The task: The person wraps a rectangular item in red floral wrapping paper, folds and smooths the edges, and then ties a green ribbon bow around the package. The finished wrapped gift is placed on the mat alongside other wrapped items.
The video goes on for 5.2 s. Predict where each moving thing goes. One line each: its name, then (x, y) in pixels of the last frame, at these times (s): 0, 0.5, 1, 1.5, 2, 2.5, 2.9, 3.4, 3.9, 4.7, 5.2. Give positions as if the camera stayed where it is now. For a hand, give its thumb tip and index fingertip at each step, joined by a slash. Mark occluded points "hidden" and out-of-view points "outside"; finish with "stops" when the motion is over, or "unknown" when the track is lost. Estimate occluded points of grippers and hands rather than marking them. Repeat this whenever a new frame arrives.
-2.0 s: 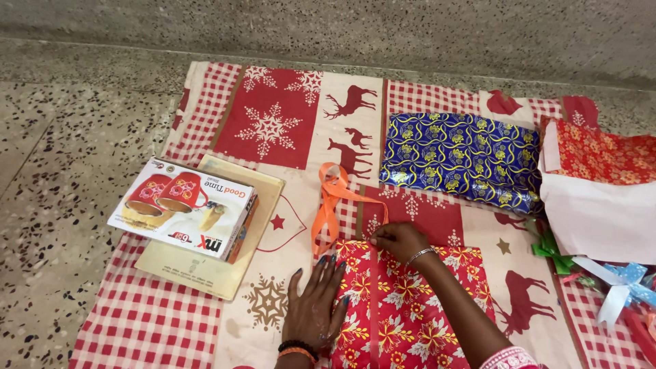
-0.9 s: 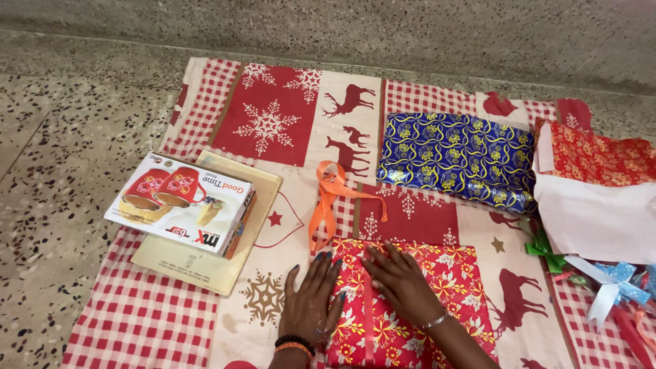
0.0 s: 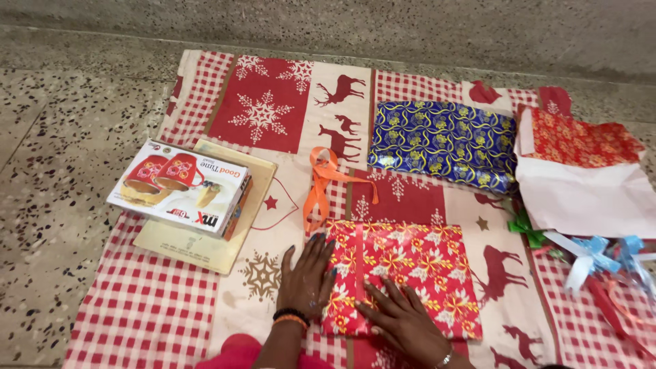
thin red ribbon strip: (360, 277) (365, 300) (363, 298) (363, 289) (364, 287) (365, 289) (365, 290) (367, 294) (368, 277) stops
left hand: (332, 270)/(328, 241) (343, 330)/(333, 290) (334, 320)/(320, 295) (330, 312)/(324, 298) (332, 310)/(327, 291) (328, 309)/(323, 294) (330, 319)/(323, 299) (370, 336)/(370, 310) (371, 317)/(362, 282) (358, 259)/(358, 231) (359, 258)/(357, 229)
right hand: (374, 331)/(358, 302) (370, 356)/(359, 322) (385, 344)/(381, 326) (372, 349)/(366, 330) (372, 332)/(363, 328) (367, 328)/(362, 330) (371, 333)/(364, 331) (369, 340)/(372, 311) (386, 299)/(395, 271) (365, 258)/(369, 232) (390, 253)/(397, 227)

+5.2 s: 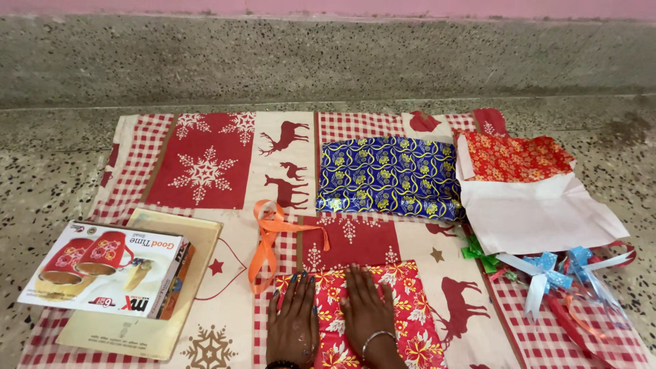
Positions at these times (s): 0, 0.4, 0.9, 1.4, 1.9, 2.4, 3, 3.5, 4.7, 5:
left hand: (312, 310)/(308, 278) (311, 309)/(307, 278) (316, 306)/(308, 277) (316, 327)/(302, 288) (303, 351)/(294, 311) (300, 344)/(295, 309) (293, 349)/(294, 311) (295, 346)/(295, 309) stops
right hand: (344, 298)/(350, 268) (388, 289)/(392, 261) (399, 283)/(404, 256) (410, 312)/(413, 282) (418, 320)/(422, 289) (385, 327)/(395, 293) (397, 332)/(402, 302) (403, 333)/(406, 300) stops

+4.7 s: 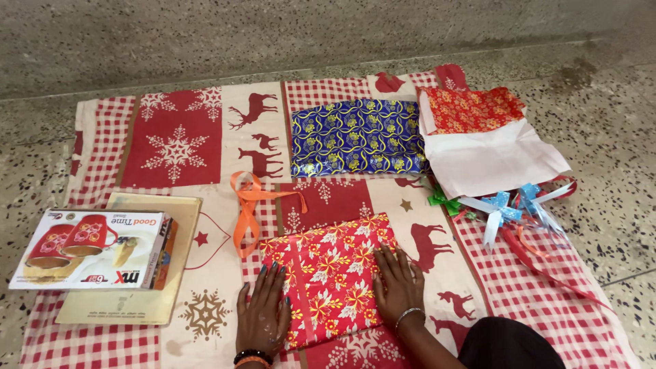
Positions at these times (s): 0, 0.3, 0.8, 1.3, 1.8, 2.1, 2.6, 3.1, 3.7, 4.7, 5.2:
green ribbon bow: (444, 201) (444, 201) (444, 201) (446, 200) (429, 220) (425, 278) (397, 359) (352, 352) outside outside outside
left hand: (284, 302)/(279, 270) (284, 302)/(279, 270) (283, 301)/(278, 271) (282, 306)/(277, 275) (290, 296)/(284, 265) (320, 337)/(307, 308) outside/(329, 342) (329, 366)/(332, 344) outside/(308, 364) outside/(317, 331) outside/(344, 362)
right hand: (378, 278)/(379, 250) (378, 277)/(379, 250) (377, 278)/(380, 251) (440, 228)/(444, 209) (430, 250)/(433, 231) (440, 304)/(430, 283) outside/(412, 356) outside/(360, 357) (406, 351)/(372, 319) (378, 363)/(368, 349) (390, 367)/(381, 351)

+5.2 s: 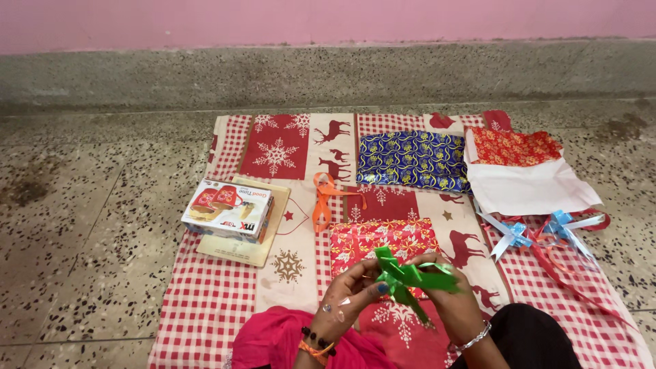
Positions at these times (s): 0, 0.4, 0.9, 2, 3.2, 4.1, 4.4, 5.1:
green ribbon bow: (400, 277) (395, 269) (390, 268) (400, 309) (368, 276) (375, 278) (389, 286) (401, 276)
left hand: (383, 285)/(386, 263) (376, 271)/(377, 261) (372, 270)/(375, 261) (371, 278)/(347, 241) (364, 282)/(364, 274) (368, 284)/(363, 242) (385, 294)/(385, 242) (398, 299)/(386, 265)
right hand: (416, 275)/(411, 267) (422, 276)/(414, 266) (460, 268)/(454, 250) (422, 281)/(412, 272) (496, 252)/(482, 243) (459, 261)/(450, 248) (407, 298)/(402, 269) (419, 287)/(412, 284)

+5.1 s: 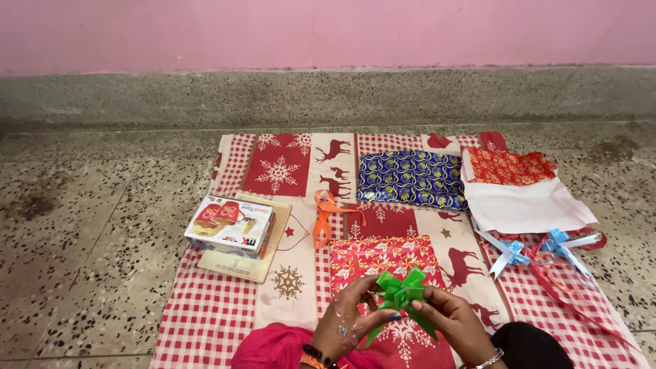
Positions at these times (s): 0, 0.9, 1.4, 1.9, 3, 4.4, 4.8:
green ribbon bow: (401, 293) (396, 295) (400, 304) (398, 305) (396, 308) (402, 315) (402, 315)
left hand: (397, 315)/(385, 281) (389, 301)/(386, 294) (379, 302)/(384, 297) (382, 305)/(388, 301) (384, 306)/(388, 301) (381, 317)/(386, 318) (388, 320)/(388, 319)
right hand: (419, 304)/(412, 301) (426, 299)/(413, 292) (422, 300)/(411, 292) (412, 312)/(407, 299) (407, 312)/(404, 303) (416, 316)/(408, 318) (415, 317)/(407, 321)

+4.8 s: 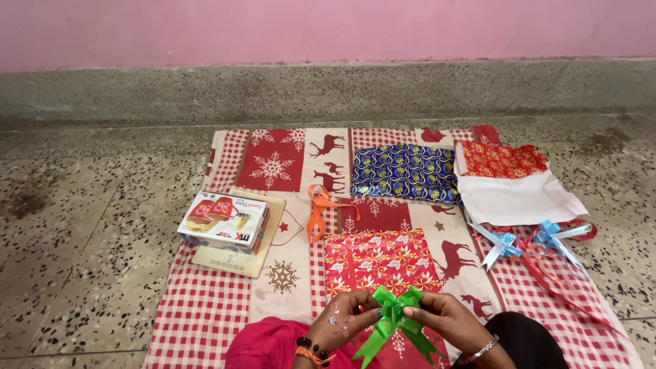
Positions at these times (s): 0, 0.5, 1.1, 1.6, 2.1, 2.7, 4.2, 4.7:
green ribbon bow: (396, 309) (399, 308) (412, 301) (426, 293) (437, 285) (409, 276) (393, 287) (390, 289)
left hand: (381, 314)/(381, 313) (372, 311)/(370, 311) (347, 298)/(341, 297) (333, 289)/(330, 285) (322, 281)/(320, 279) (372, 301)/(359, 260) (386, 288)/(377, 288) (367, 290)/(362, 288)
right hand: (408, 311)/(401, 315) (412, 310)/(408, 315) (423, 302)/(418, 307) (437, 297)/(433, 296) (449, 290)/(446, 292) (422, 282)/(419, 284) (437, 294)/(430, 293) (432, 290)/(428, 291)

